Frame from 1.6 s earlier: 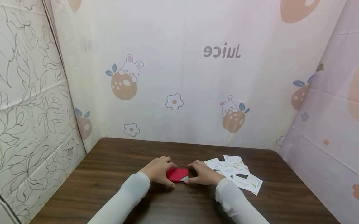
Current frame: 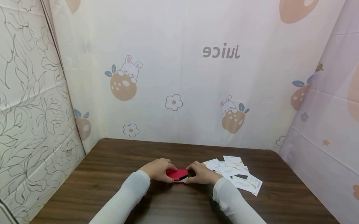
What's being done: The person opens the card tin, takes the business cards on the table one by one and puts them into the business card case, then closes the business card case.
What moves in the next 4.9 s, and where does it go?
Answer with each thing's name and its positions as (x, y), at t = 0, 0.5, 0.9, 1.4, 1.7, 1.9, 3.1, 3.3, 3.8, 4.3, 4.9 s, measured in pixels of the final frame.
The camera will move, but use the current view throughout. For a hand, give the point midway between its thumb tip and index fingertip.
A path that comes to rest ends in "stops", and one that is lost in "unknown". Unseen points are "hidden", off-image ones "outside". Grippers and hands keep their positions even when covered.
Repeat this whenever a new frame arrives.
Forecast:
left hand: (181, 178) (180, 175) (177, 169) (177, 163) (177, 159) (177, 157) (177, 162) (177, 163) (175, 169) (175, 173) (175, 174)

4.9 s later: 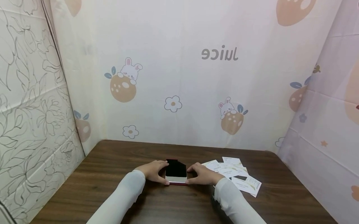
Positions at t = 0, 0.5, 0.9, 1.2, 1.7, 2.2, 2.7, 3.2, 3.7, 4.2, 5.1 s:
white business card: (211, 166) (211, 166) (211, 166) (211, 166) (210, 166) (209, 166) (210, 166) (210, 164) (211, 164) (210, 162) (182, 163)
right hand: (192, 178) (197, 173) (207, 167) (216, 165) (216, 166) (216, 168) (218, 168) (217, 167) (217, 161) (215, 159) (188, 159)

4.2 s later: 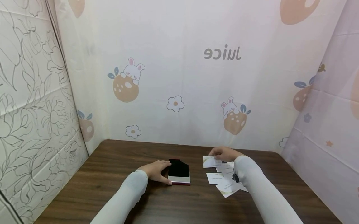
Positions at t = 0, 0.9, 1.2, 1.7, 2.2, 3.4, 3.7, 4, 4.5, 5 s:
white business card: (213, 162) (184, 163) (179, 165) (179, 169) (179, 173) stops
right hand: (218, 159) (190, 159) (185, 162) (185, 166) (185, 171) (188, 174) (198, 168) (214, 163) (230, 167) (238, 172)

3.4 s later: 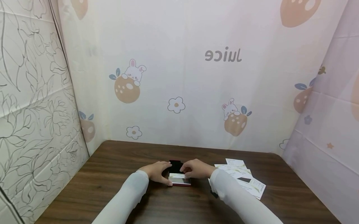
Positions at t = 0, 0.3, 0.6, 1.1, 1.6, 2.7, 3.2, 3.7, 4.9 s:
white business card: (229, 174) (229, 174) (229, 174) (229, 174) (231, 173) (230, 172) (234, 171) (234, 170) (194, 167)
right hand: (188, 175) (198, 169) (214, 165) (230, 169) (238, 174) (239, 173) (240, 168) (242, 166) (202, 162)

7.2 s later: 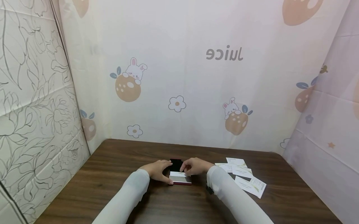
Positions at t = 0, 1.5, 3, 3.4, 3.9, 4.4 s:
white business card: (229, 189) (229, 189) (232, 185) (232, 184) (231, 183) (220, 177)
right hand: (189, 175) (241, 178) (240, 186) (240, 182) (239, 179) (228, 172)

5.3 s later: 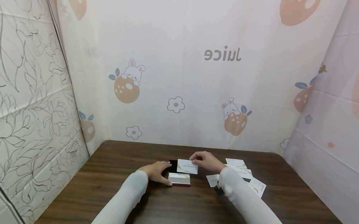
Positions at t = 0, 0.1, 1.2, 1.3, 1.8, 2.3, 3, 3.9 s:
white business card: (187, 167) (184, 166) (179, 174) stops
right hand: (197, 162) (193, 162) (187, 171) (187, 171) (187, 175) (187, 176) (189, 174) (225, 171)

